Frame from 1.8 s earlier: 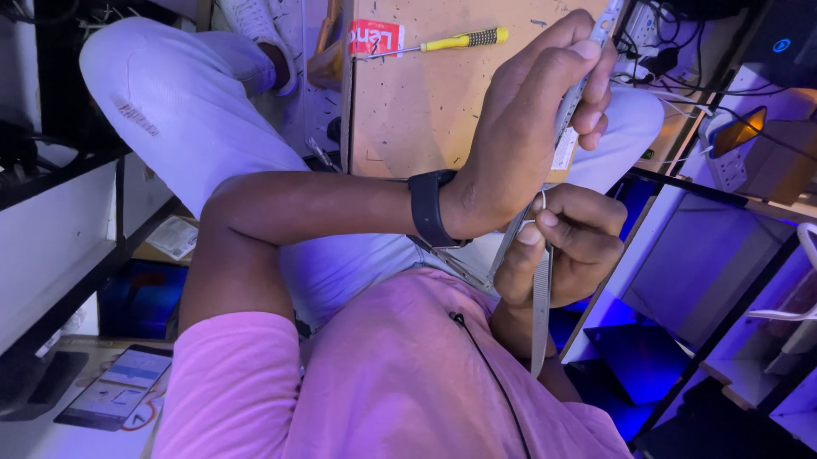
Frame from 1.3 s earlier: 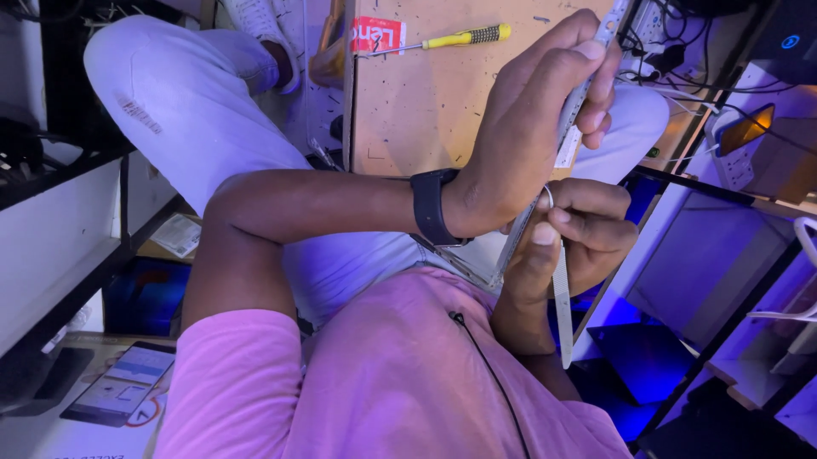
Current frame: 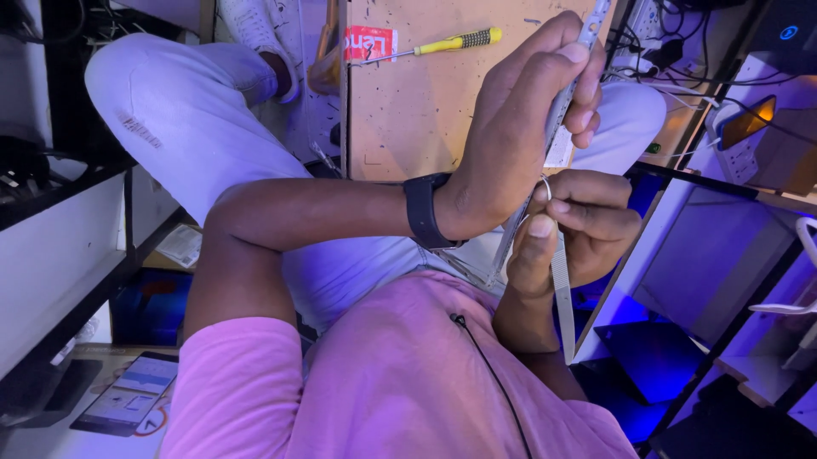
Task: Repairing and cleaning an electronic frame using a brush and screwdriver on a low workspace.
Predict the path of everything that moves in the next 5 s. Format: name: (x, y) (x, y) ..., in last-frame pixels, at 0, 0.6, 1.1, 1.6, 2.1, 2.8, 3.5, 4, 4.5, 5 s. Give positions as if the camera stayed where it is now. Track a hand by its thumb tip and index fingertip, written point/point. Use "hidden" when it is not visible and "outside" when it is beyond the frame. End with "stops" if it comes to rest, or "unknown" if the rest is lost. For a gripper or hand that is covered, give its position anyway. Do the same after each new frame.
thin rectangular metal frame: (557, 117) (558, 121) (551, 126) (558, 129) (577, 121) (531, 155) (569, 149) (567, 146) (572, 148) (572, 151)
curved metal tweezers: (559, 273) (561, 274) (570, 267) (562, 286) (586, 276) (567, 286) (612, 265) (623, 268) (613, 266) (594, 273)
left hand: (571, 60)/(581, 90) (572, 64)/(579, 91) (569, 66)/(576, 95) (577, 66)/(583, 97) (576, 48)/(577, 78) (583, 33)/(602, 70) (608, 32)/(619, 77) (606, 34)/(620, 76) (610, 36)/(623, 80) (619, 41)/(630, 81)
right hand: (543, 223)/(565, 206) (548, 221)/(568, 211) (549, 236)/(557, 211) (540, 234)/(560, 220) (547, 225)/(558, 210) (539, 213)/(566, 212) (590, 185)/(599, 183) (594, 174)/(604, 172) (589, 166)/(597, 174) (577, 175)/(579, 193)

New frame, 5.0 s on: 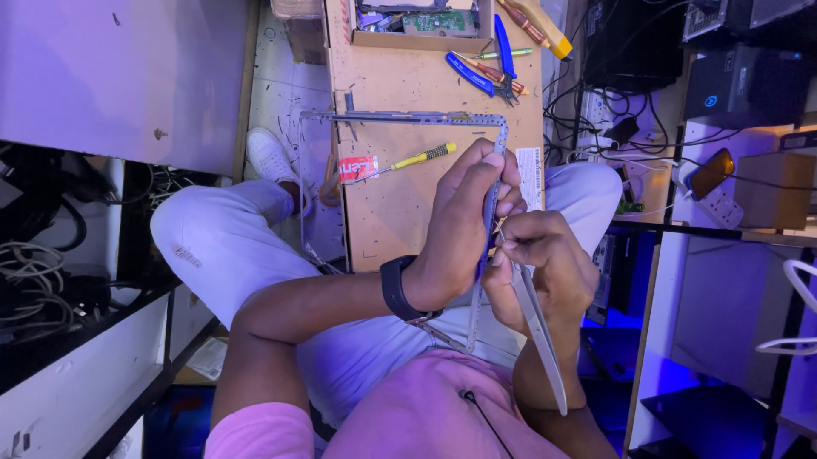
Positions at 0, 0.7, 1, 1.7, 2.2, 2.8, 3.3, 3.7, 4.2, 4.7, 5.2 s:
curved metal tweezers: (534, 319) (534, 309) (539, 308) (541, 310) (554, 310) (550, 308) (549, 310) (562, 307) (560, 310) (554, 312) (546, 314)

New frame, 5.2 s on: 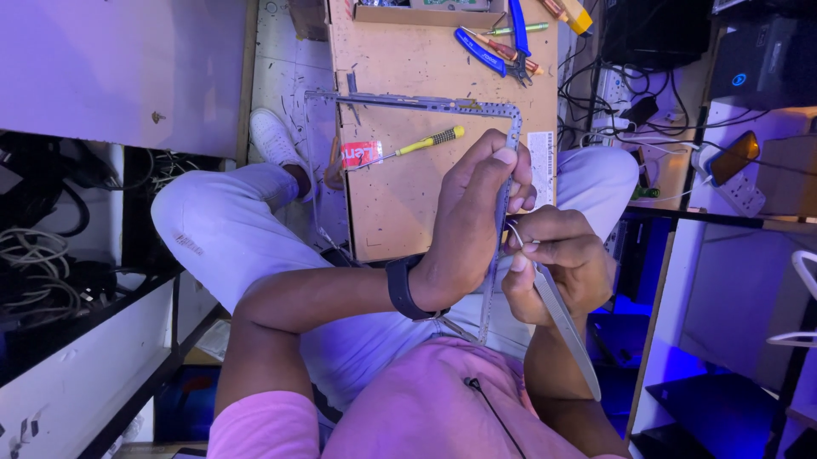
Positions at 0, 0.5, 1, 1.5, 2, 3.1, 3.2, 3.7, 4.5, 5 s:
thin rectangular metal frame: (499, 222) (500, 222) (498, 220) (498, 218) (497, 217) (520, 150) (509, 152) (664, 156) (792, 256) outside
curved metal tweezers: (557, 310) (547, 311) (572, 304) (555, 306) (549, 304) (572, 200) (570, 199) (655, 203) (762, 294) (797, 320)
yellow screwdriver: (419, 144) (419, 144) (419, 144) (419, 144) (419, 144) (419, 144) (419, 144) (419, 144) (425, 137) (546, 163)
left hand: (512, 155)/(529, 182) (510, 153)/(529, 179) (505, 151)/(519, 176) (506, 147)/(522, 173) (505, 145)/(525, 170) (296, 173)/(254, 159) (276, 187)/(259, 172) (380, 141)/(377, 89) (419, 152)/(420, 128) (586, 165)/(560, 165)
right hand: (514, 250)/(529, 250) (510, 245)/(521, 253) (515, 245)/(524, 246) (513, 252)/(528, 251) (512, 250)/(523, 244) (523, 165)/(536, 165) (525, 163)/(537, 163) (630, 166)/(634, 162) (746, 270)/(742, 244) (802, 294)/(798, 274)

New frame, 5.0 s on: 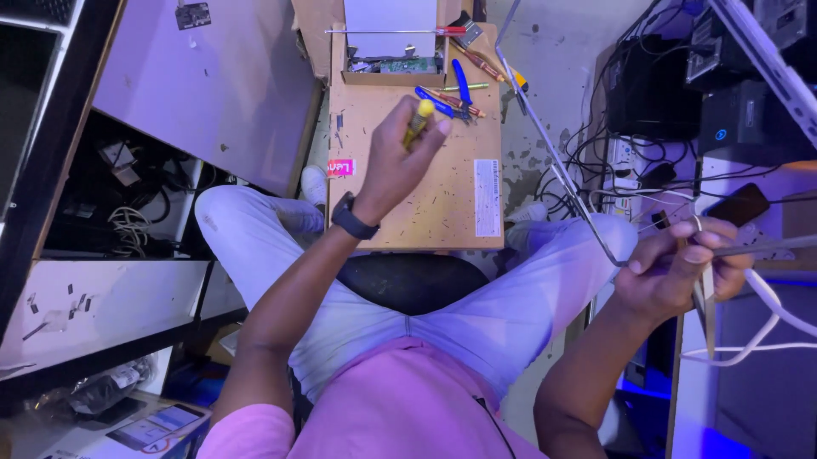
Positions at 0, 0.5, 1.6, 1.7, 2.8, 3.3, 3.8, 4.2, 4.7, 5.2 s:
thin rectangular metal frame: (753, 247) (675, 164) (749, 66) (752, 72) (776, 96) (766, 98) (764, 98) (758, 112) (763, 110) (752, 109)
curved metal tweezers: (706, 287) (624, 259) (698, 164) (703, 166) (714, 190) (710, 192) stops
yellow screwdriver: (416, 126) (569, 157) (744, 92) (755, 92) (778, 119) (773, 119) (767, 119) (760, 126) (767, 126) (755, 123)
brush with yellow handle: (495, 60) (495, 60) (456, 42) (458, 34) (482, 96) (450, 134) (454, 97) (424, 114) (443, 111) (358, 107)
small green screwdriver: (466, 87) (466, 87) (466, 87) (466, 87) (466, 87) (466, 87) (466, 87) (466, 87) (468, 68) (458, 84)
red and copper screwdriver: (457, 105) (457, 105) (457, 105) (457, 105) (457, 105) (457, 105) (454, 100) (451, 96) (471, 75) (465, 92)
left hand: (457, 134)/(443, 138) (609, 162)/(632, 155) (498, 66)/(493, 69) (509, 52)/(505, 53) (501, 100)/(495, 79) (460, 134)/(452, 119) (448, 104)/(442, 91) (417, 114)/(410, 105) (427, 121)/(424, 110) (357, 101)/(352, 81)
right hand: (694, 254)/(700, 241) (603, 192)/(615, 172) (706, 83)/(709, 91) (717, 85)/(716, 91) (735, 111)/(736, 109) (736, 112)/(736, 109) (730, 117)/(730, 113) (730, 121)/(729, 116) (732, 118)/(733, 115) (727, 116)/(729, 109)

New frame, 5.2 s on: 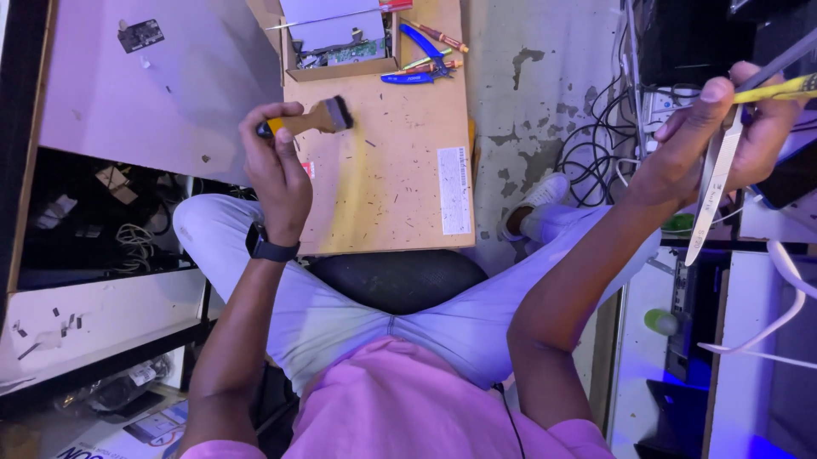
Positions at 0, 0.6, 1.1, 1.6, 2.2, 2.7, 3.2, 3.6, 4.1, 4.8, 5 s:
thin rectangular metal frame: (772, 69) (659, 67) (642, 79) (641, 85) (641, 80) (632, 96) (623, 111) (564, 123) (575, 146) (610, 157) (601, 150)
curved metal tweezers: (714, 189) hidden hidden hidden hidden hidden (777, 245) (688, 266) (659, 264) (678, 275) (671, 277)
yellow screwdriver: (772, 91) hidden hidden hidden hidden hidden hidden hidden (691, 191) (720, 203) (711, 204)
brush with yellow handle: (306, 121) (357, 123) (225, 117) (282, 158) (282, 159) (414, 192) (435, 188) (361, 190) (424, 199) (334, 137) (465, 147)
left hand: (286, 124)/(279, 102) (329, 99)/(318, 79) (210, 128)/(205, 120) (229, 151)/(216, 135) (258, 152)/(251, 134) (434, 192)/(394, 157) (430, 203)/(419, 183) (336, 185)/(343, 181) (447, 210)/(452, 201) (374, 141)/(370, 126) (473, 156)/(464, 144)
right hand: (733, 84)/(745, 69) (747, 107)/(719, 120) (746, 118)/(705, 134) stops

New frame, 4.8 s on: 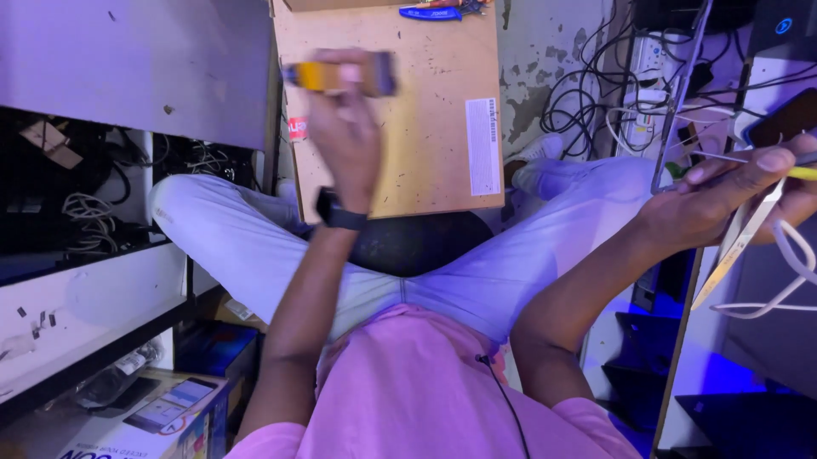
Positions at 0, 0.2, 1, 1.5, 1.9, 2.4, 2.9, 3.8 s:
thin rectangular metal frame: (674, 115) (674, 106) (687, 86) (665, 81) (666, 83) (675, 78) (671, 93) (656, 87)
curved metal tweezers: (738, 247) (739, 251) (752, 258) (736, 261) (748, 269) (758, 271) (744, 273) (759, 283)
yellow screwdriver: (800, 172) (801, 175) (814, 181) (782, 187) hidden hidden hidden hidden
brush with yellow handle: (342, 75) (498, 95) (401, 31) (295, 96) (275, 87) (471, 156) (285, 127) (289, 170)
left hand: (396, 83)/(386, 62) (507, 107)/(497, 91) (402, 24)/(397, 11) (350, 129)/(351, 128) (230, 65)/(224, 55) (463, 151)/(469, 145) (334, 155)/(327, 135) (259, 138)/(263, 130)
right hand: (789, 167)/(811, 137) (783, 180)/outside (800, 182)/outside (770, 180)/(739, 174) (790, 189)/(749, 173) (802, 206)/(754, 185) (785, 198)/(747, 189) (790, 196)/(739, 173)

